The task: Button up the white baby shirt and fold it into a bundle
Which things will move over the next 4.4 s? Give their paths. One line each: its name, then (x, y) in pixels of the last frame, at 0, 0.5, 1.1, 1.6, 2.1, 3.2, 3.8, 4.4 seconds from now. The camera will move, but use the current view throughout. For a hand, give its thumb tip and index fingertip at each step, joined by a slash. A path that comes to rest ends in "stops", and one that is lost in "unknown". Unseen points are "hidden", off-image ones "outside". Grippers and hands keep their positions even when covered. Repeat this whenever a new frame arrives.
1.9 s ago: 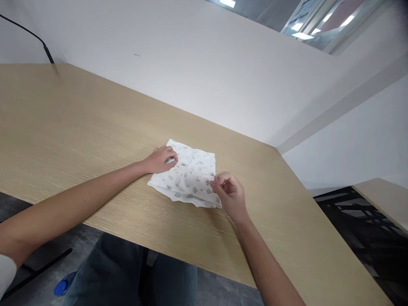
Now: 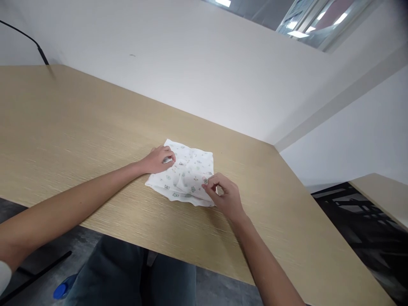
white patterned baby shirt: (183, 173) (182, 172) (180, 172) (181, 174) (181, 176) (184, 177) (179, 185) (181, 188)
left hand: (174, 162)/(174, 163) (175, 161)/(174, 162) (173, 161)/(173, 159) (173, 158)/(172, 152) (176, 156)/(174, 154) (173, 146)/(172, 135) (166, 137)/(172, 146) (168, 171)/(166, 170)
right hand: (205, 184)/(213, 193) (207, 183)/(218, 192) (202, 185)/(204, 184) (203, 187)/(202, 188) (214, 172)/(213, 174) (215, 160)/(219, 155) (250, 153)/(231, 164) (202, 185)/(203, 185)

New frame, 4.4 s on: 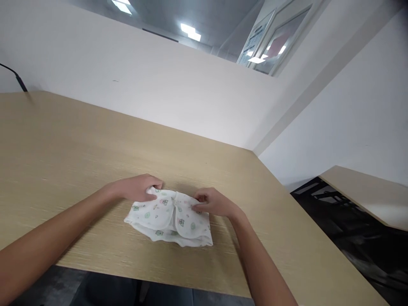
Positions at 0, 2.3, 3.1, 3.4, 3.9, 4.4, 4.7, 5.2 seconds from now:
white patterned baby shirt: (171, 217) (179, 191) stops
left hand: (156, 197)/(154, 196) (169, 194)/(157, 196) stops
right hand: (194, 207)/(195, 206) (193, 195)/(202, 195) (193, 195)/(201, 196) stops

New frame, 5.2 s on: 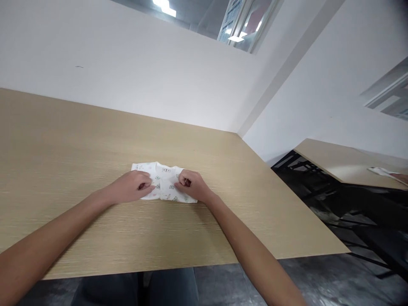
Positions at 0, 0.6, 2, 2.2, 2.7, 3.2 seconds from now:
left hand: (154, 187)/(141, 191) (154, 187)/(140, 191) (155, 186)/(141, 191) (154, 186)/(142, 191) (155, 185)/(161, 176) (160, 192)/(161, 182)
right hand: (178, 184)/(185, 185) (178, 185)/(185, 185) (179, 185)/(188, 185) (178, 185)/(184, 185) (175, 184)/(171, 176) (170, 196)/(184, 192)

